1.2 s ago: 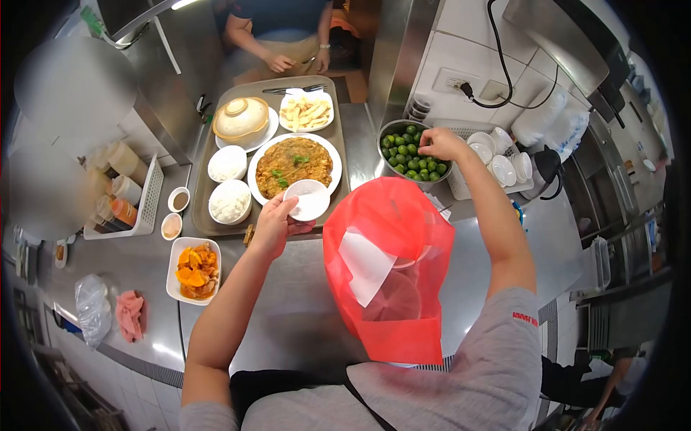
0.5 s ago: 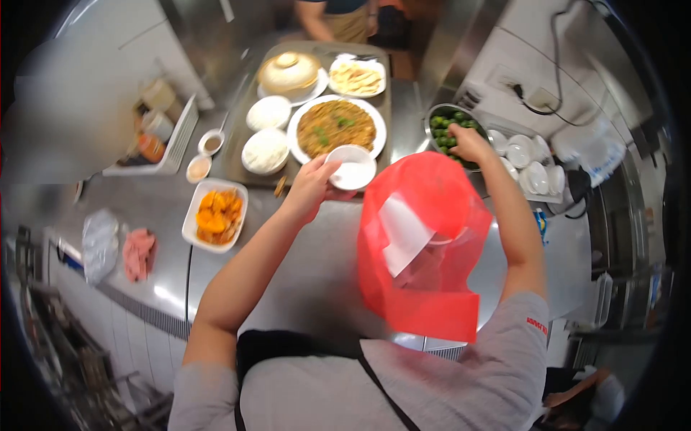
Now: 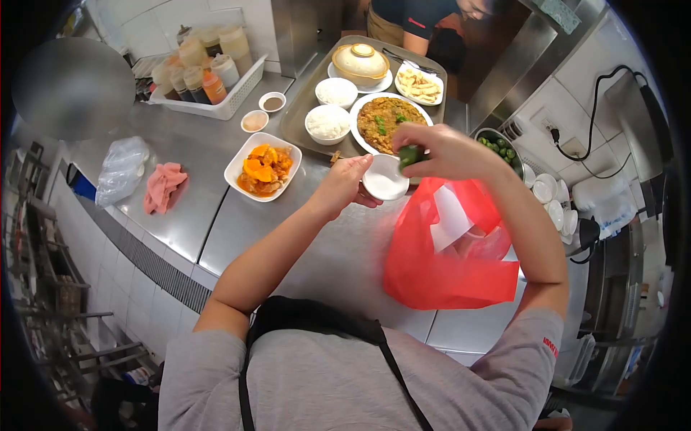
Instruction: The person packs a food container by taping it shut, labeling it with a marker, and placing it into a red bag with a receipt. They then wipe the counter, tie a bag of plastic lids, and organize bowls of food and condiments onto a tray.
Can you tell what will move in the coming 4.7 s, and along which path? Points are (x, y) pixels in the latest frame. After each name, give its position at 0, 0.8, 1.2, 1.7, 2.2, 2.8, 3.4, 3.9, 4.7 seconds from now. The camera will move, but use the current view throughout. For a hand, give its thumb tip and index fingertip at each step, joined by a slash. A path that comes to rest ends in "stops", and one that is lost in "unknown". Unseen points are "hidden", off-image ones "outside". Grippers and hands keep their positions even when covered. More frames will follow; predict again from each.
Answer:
small white dish: (385, 178) (276, 196) (222, 176) (251, 169) (297, 116) (300, 121) stops
handful of small green limes: (409, 156) (276, 194) (222, 176) (250, 170) (297, 116) (300, 121) stops
small cup of pink sauce: (255, 122) (255, 122) (255, 122) (255, 122) (255, 122) (255, 122) (255, 122) (255, 122) (311, 94)
left hand: (369, 155)/(382, 166) (254, 178)/(278, 182) (206, 163)/(228, 166) (221, 176)/(238, 182) (205, 174)/(217, 175) (200, 172)/(210, 170) stops
right hand: (413, 172)/(404, 148) (313, 186)/(316, 184) (237, 171)/(246, 176) (262, 169)/(263, 173) (303, 103)/(305, 102) (311, 109)/(313, 110) (284, 96)/(293, 106) (240, 129)/(250, 107) (290, 101)/(298, 84)

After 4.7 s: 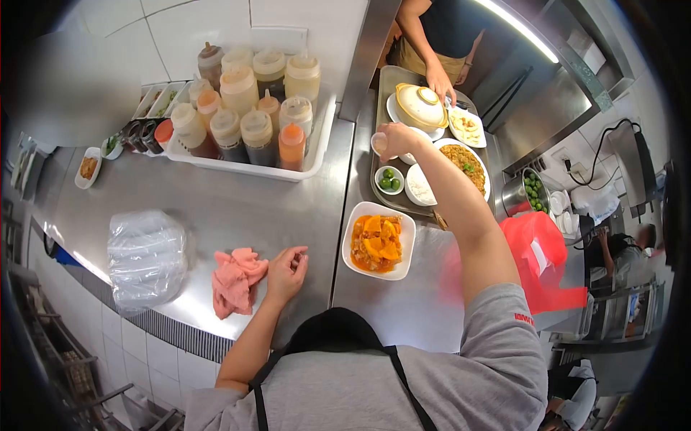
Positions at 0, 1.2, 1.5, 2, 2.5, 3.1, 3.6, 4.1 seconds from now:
small cup of pink sauce: (383, 143) (386, 151) (385, 150) (418, 133) (457, 153) (470, 175) (463, 165) (447, 149)
left hand: (305, 258)/(305, 250) (304, 260)/(304, 251) (304, 259)/(305, 250) (308, 251)/(310, 244) (400, 155)/(394, 132) (392, 118)/(391, 118) (398, 109)/(393, 109) (398, 118)/(395, 122)
right hand: (382, 159)/(380, 137) (390, 168)/(388, 147) (388, 164)/(387, 144) (421, 153)/(417, 124) (460, 168)/(460, 141) (472, 186)/(472, 163) (466, 174)/(466, 152) (447, 159)/(450, 136)

